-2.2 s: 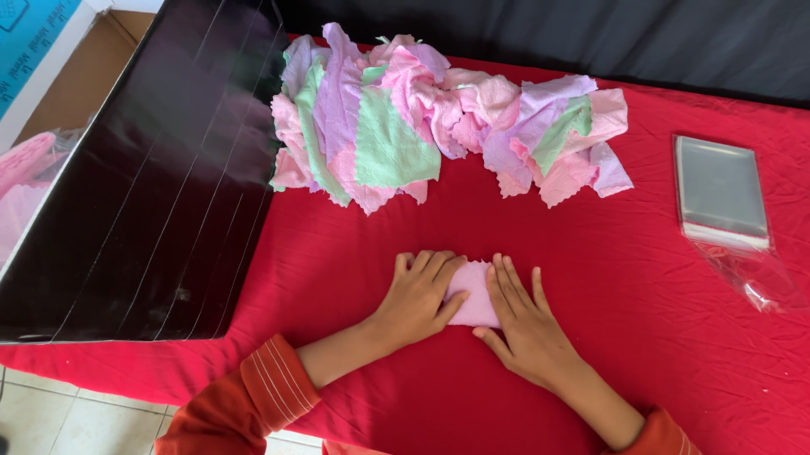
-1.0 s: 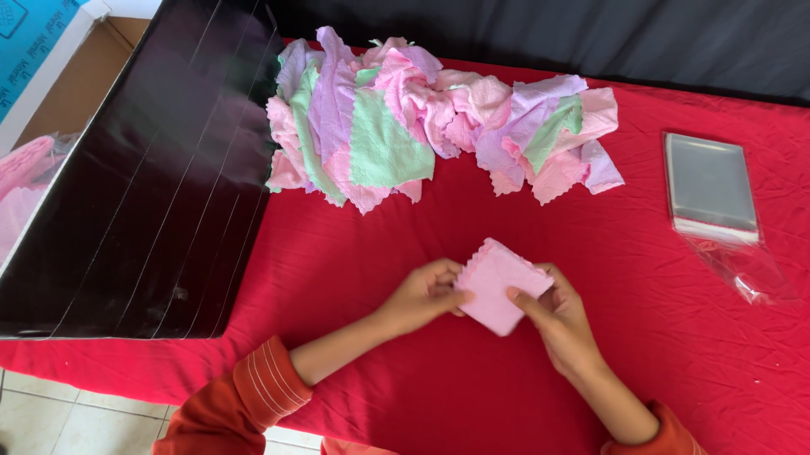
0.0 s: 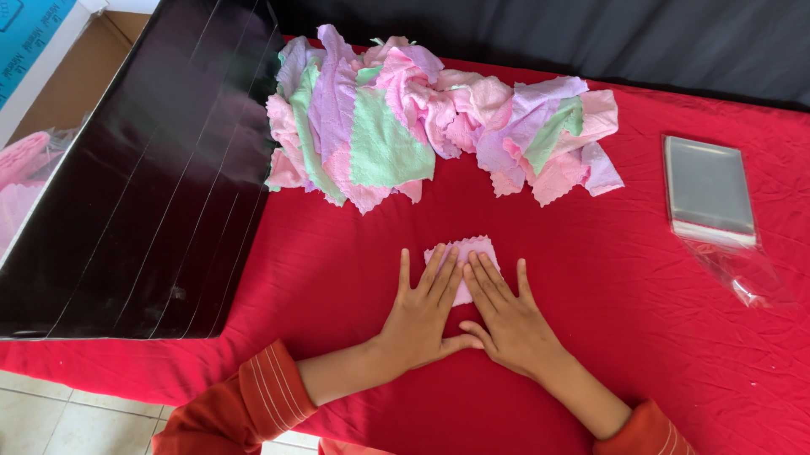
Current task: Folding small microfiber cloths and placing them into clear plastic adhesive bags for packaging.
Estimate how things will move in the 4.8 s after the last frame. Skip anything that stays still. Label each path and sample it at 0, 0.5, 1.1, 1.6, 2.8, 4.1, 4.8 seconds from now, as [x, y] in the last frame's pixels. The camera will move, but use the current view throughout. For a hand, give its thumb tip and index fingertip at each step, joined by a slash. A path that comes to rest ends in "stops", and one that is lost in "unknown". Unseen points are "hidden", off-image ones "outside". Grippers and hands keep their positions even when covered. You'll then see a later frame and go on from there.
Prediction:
folded pink microfiber cloth: [463, 265] [464, 271] [465, 270] [482, 271] [498, 322] stops
clear plastic adhesive bag: hidden hidden hidden hidden hidden outside [625, 285]
left hand: [483, 348]/[461, 263] [478, 333]/[449, 255] [479, 328]/[469, 268] [495, 305]/[503, 247] [499, 285]/[512, 274] [492, 267]/[505, 254] [592, 271]/[608, 263]
right hand: [462, 324]/[468, 269] [474, 306]/[486, 256] [493, 280]/[491, 237] [794, 306]/[776, 283] [727, 253]/[731, 231] outside [663, 246]/[650, 223]

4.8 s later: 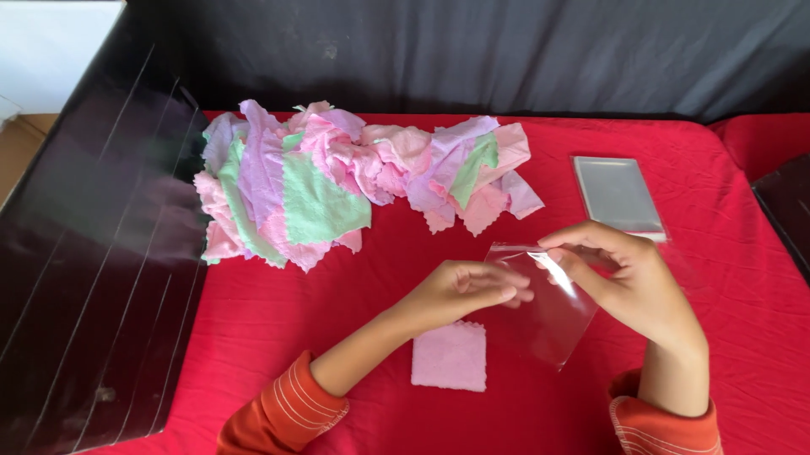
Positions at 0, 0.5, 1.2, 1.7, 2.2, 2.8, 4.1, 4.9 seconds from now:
clear plastic adhesive bag: [538, 303] [495, 244] [499, 240] [469, 216] [471, 222] [487, 235] [462, 245] [422, 241]
left hand: [508, 295]/[523, 284] [470, 250]/[476, 243] [477, 261]/[489, 236] [470, 248]/[466, 233] [461, 234]/[472, 222] [472, 253]/[466, 239] [455, 235]/[445, 246] [450, 279]/[426, 266]
right hand: [561, 263]/[545, 244] [536, 257]/[503, 220] [528, 244]/[526, 237] [509, 273]/[494, 246] [502, 281]/[500, 259] [495, 272]/[487, 232] [446, 355]/[452, 328] [447, 363]/[441, 332]

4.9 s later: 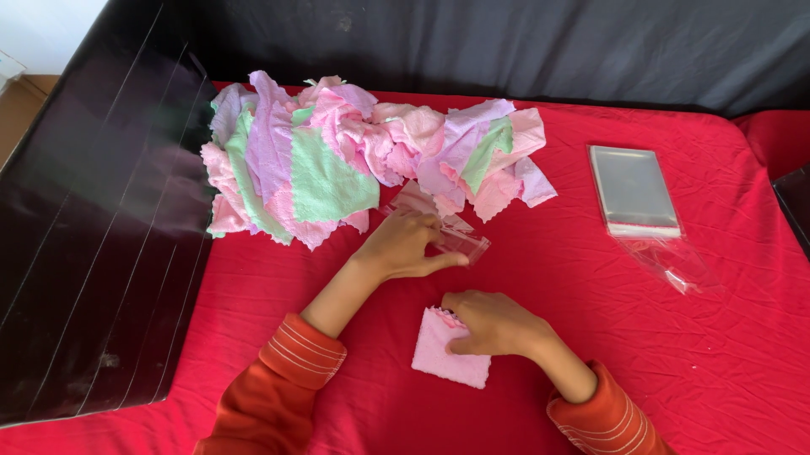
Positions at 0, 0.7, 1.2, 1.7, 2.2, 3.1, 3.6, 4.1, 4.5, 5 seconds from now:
folded pink microfiber cloth: [449, 349] [493, 307] [496, 304] [530, 256] [515, 258] [521, 245] [505, 243] stops
left hand: [464, 263]/[439, 249] [441, 270]/[434, 239] [439, 256]/[430, 246] [446, 241]/[446, 227] [460, 239]/[459, 230] [474, 257]/[469, 246] [487, 269]/[472, 247] [478, 254]/[482, 235] [477, 250]/[487, 237] [481, 253]/[499, 239]
right hand: [456, 347]/[451, 316] [504, 314]/[479, 281] [503, 304]/[472, 277] [540, 253]/[528, 216] [515, 242]/[507, 222] [524, 231]/[521, 215] [508, 233]/[512, 213] [512, 226]/[519, 210] [511, 226]/[520, 213] [495, 228]/[518, 210]

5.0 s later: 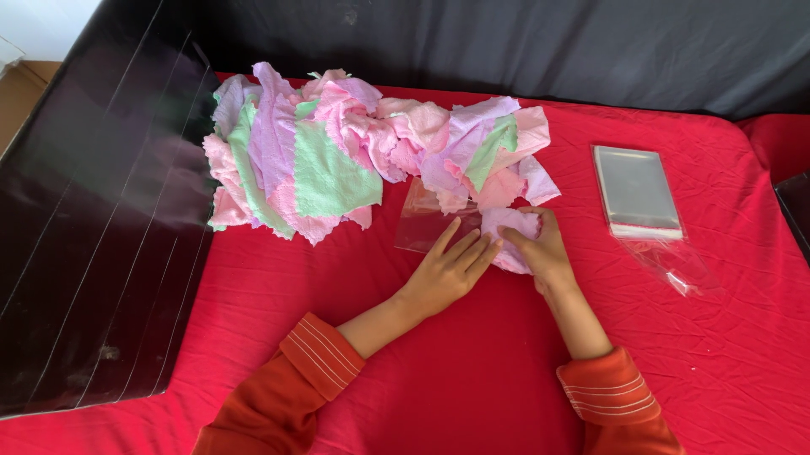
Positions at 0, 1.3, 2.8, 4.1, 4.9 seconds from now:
folded pink microfiber cloth: [509, 239] [527, 218] [484, 224] [478, 216] [475, 211]
clear plastic adhesive bag: [444, 220] [461, 197] [495, 169] [480, 214] [473, 221]
left hand: [484, 253]/[502, 238] [487, 241]/[481, 224] [466, 227]/[456, 210] [467, 235]/[460, 220] [469, 238]/[464, 227]
right hand: [498, 227]/[521, 209] [514, 210]/[558, 192] [502, 223]/[515, 206] [495, 227]/[501, 217] [488, 232]/[491, 220]

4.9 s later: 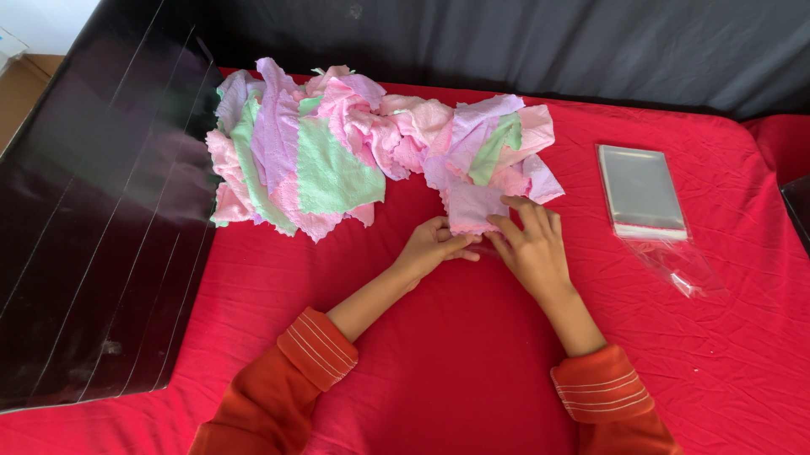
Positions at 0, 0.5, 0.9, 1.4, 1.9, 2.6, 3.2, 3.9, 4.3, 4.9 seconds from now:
folded pink microfiber cloth: [477, 210] [460, 218] [464, 220] [462, 209] [450, 201] [467, 208] [476, 204] [450, 179] [467, 189] [471, 217]
clear plastic adhesive bag: [475, 220] [460, 234] [463, 238] [459, 229] [450, 220] [464, 228] [476, 228] [448, 204] [461, 210] [461, 231]
left hand: [470, 237]/[466, 225] [439, 192]/[456, 200] [452, 210]/[457, 209] [449, 206]/[455, 205] [436, 194]/[445, 193] [454, 208]/[457, 202] [466, 218]/[469, 209] [432, 192]/[435, 186] [448, 197]/[453, 190] [454, 229]/[462, 218]
right hand: [489, 231]/[493, 219] [476, 233]/[481, 232] [470, 237]/[476, 239] [472, 233]/[480, 236] [472, 239]/[467, 226] [468, 236]/[470, 223] [481, 233]/[481, 218] [495, 246]/[477, 242] [468, 243]/[473, 211] [481, 240]/[483, 233]

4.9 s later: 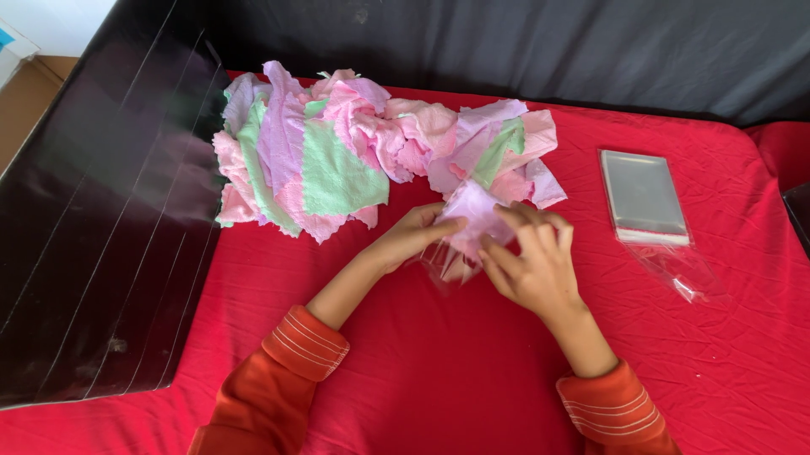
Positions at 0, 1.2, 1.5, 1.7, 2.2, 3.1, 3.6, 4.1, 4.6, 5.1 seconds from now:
folded pink microfiber cloth: [475, 219] [450, 256] [451, 259] hidden hidden [458, 265] [462, 235] [479, 253] [469, 277] [467, 280]
clear plastic adhesive bag: [464, 233] [436, 256] [437, 258] [405, 250] [406, 250] [440, 270] [440, 253] [483, 230] [472, 255] [471, 256]
left hand: [457, 230]/[465, 219] [426, 242]/[431, 219] [446, 244]/[450, 214] [475, 257]/[473, 220] [480, 267]/[466, 215] [439, 246]/[434, 232] [438, 214]/[443, 195] [448, 221]/[454, 235] [445, 241]/[448, 242] [445, 246]/[439, 250]
right hand: [485, 242]/[486, 234] [445, 265]/[453, 223] [427, 283]/[446, 233] [432, 286]/[444, 242] [440, 279]/[443, 231] [475, 298]/[468, 237] [487, 278]/[469, 228] [504, 256]/[495, 233] [499, 255]/[486, 259] [498, 251]/[491, 252]

